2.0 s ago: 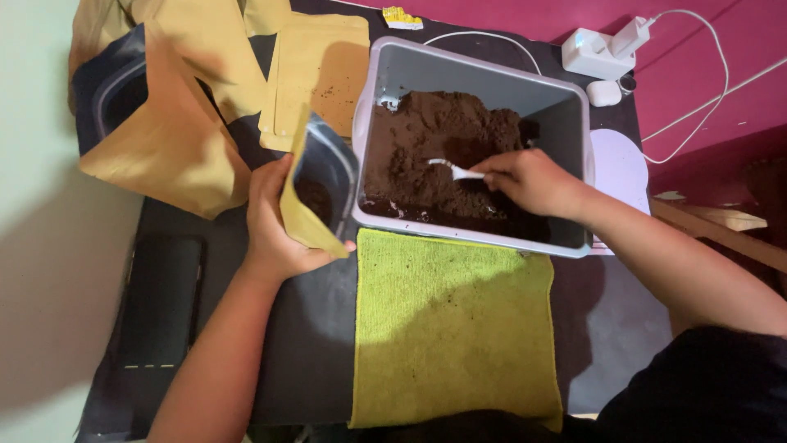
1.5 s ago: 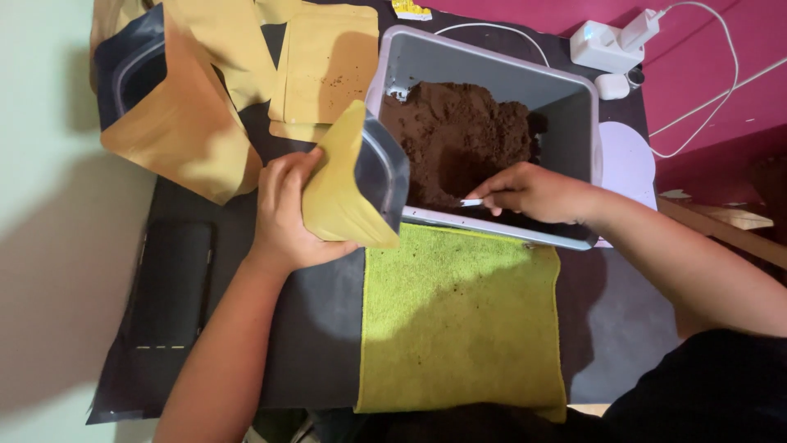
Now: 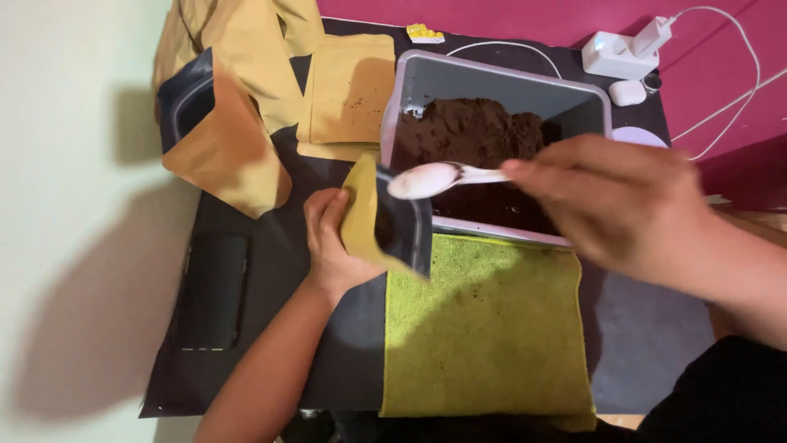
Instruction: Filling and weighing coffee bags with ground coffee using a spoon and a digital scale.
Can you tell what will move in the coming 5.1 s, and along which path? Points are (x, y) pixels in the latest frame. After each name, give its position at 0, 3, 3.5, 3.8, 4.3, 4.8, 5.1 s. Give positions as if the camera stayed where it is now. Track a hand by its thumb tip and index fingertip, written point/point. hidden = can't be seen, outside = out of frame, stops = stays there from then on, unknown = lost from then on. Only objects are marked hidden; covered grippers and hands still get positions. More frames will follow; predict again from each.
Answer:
kraft paper coffee pouch: (382, 221) (724, 152) (621, 217) (556, 258) (441, 329) (456, 332) (458, 311)
white plastic spoon: (467, 176) (517, 189) (517, 189) (517, 189) (517, 189) (511, 192) (527, 176)
left hand: (400, 244)/(342, 195) (446, 364)/(460, 287) (449, 353)/(461, 281) (459, 356)/(462, 278) (409, 418)/(467, 276) (435, 357)/(452, 271) (422, 364)/(441, 252)

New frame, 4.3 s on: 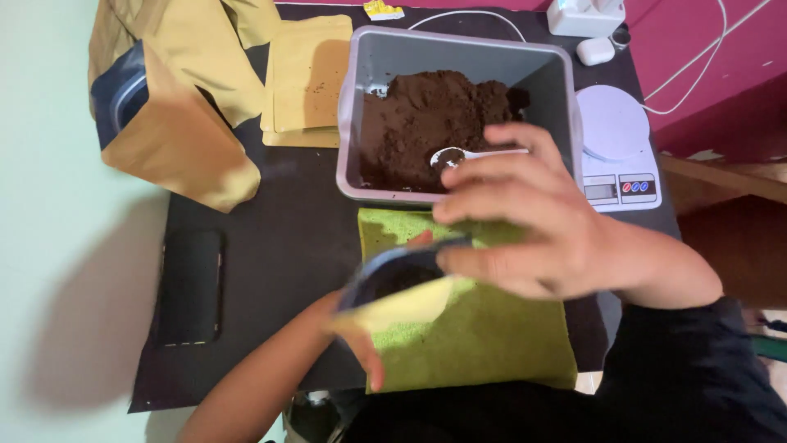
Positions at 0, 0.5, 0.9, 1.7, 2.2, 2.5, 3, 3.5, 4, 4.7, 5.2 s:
kraft paper coffee pouch: (400, 293) (424, 297) (422, 277) (383, 249) (383, 253) (383, 253) (383, 253) (383, 253) (382, 249) (372, 255) (409, 164)
white plastic spoon: (476, 154) (475, 158) (489, 141) (497, 109) (527, 116) (531, 120) (536, 119) (489, 110) (484, 165) (508, 146) (573, 77)
left hand: (374, 378)/(423, 240) (406, 323)/(416, 239) (390, 330)/(404, 222) (376, 324)/(383, 211) (236, 266)/(168, 235) (241, 263)/(170, 246) (238, 264)/(173, 249) (368, 338)/(340, 185) (378, 333)/(351, 195) (396, 306)/(376, 212) (399, 239)/(362, 152)
right hand: (440, 274)/(441, 268) (491, 164)/(494, 137) (522, 140)/(522, 137) (541, 124)/(522, 116) (566, 132)/(546, 117) (574, 135)/(553, 119) (580, 137)/(558, 120) (521, 111)/(518, 114) (506, 161)/(507, 166) (537, 137)/(521, 145) (635, 59)/(604, 82)

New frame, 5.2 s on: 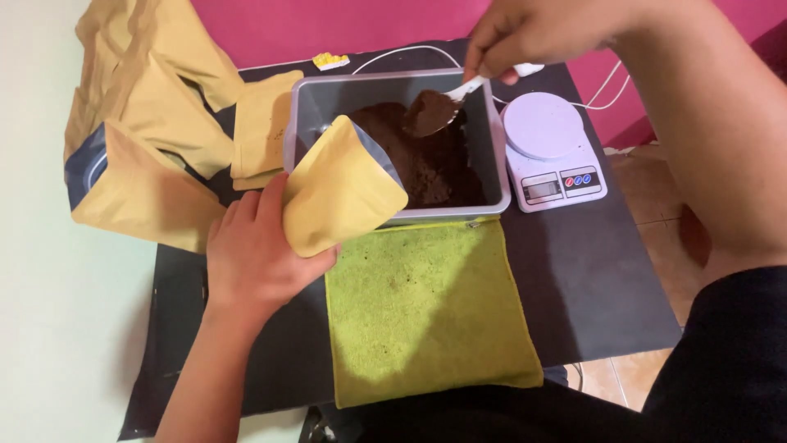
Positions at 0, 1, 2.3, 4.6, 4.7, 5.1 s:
kraft paper coffee pouch: (341, 187) (377, 315) (562, 113) hidden (646, 172) (438, 260)
white plastic spoon: (460, 92) (443, 144) (447, 130) stops
left hand: (329, 252)/(281, 182) (379, 343)/(368, 258) (384, 360)/(362, 307) (387, 316)/(373, 283) (394, 317)/(383, 299) (455, 320)/(414, 256)
right hand: (488, 71)/(475, 93) (479, 165)/(454, 141) (726, 90)/(721, 70) unknown

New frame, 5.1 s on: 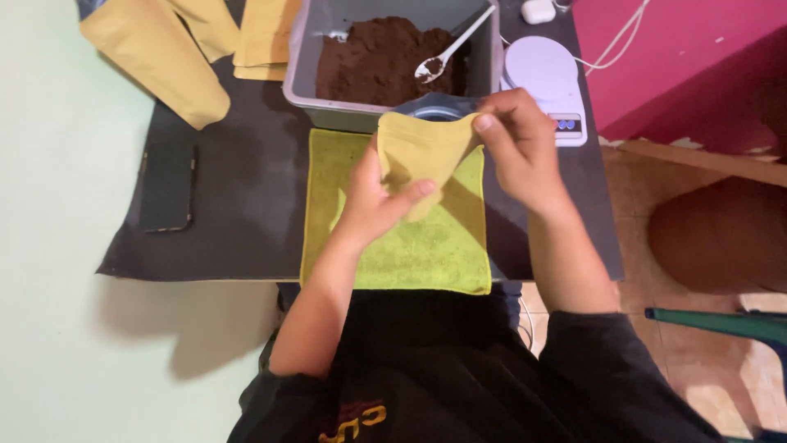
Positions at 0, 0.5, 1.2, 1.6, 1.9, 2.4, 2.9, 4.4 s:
kraft paper coffee pouch: (424, 150) (404, 127) (422, 174) (388, 166) (366, 166) (203, 71) (194, 58) (193, 63)
left hand: (430, 188)/(403, 132) (420, 194)/(389, 157) (414, 224)/(388, 194) (385, 219)/(362, 180) (366, 215)/(348, 179) (250, 128)/(216, 122) (249, 117)/(211, 109) (375, 162)/(374, 161)
right hand: (480, 118)/(483, 109) (424, 183)/(436, 139) (443, 218)/(455, 161) (406, 208)/(412, 166) (416, 208)/(423, 158) (434, 229)/(428, 200) (437, 236)/(430, 219) (640, 167)/(605, 157)

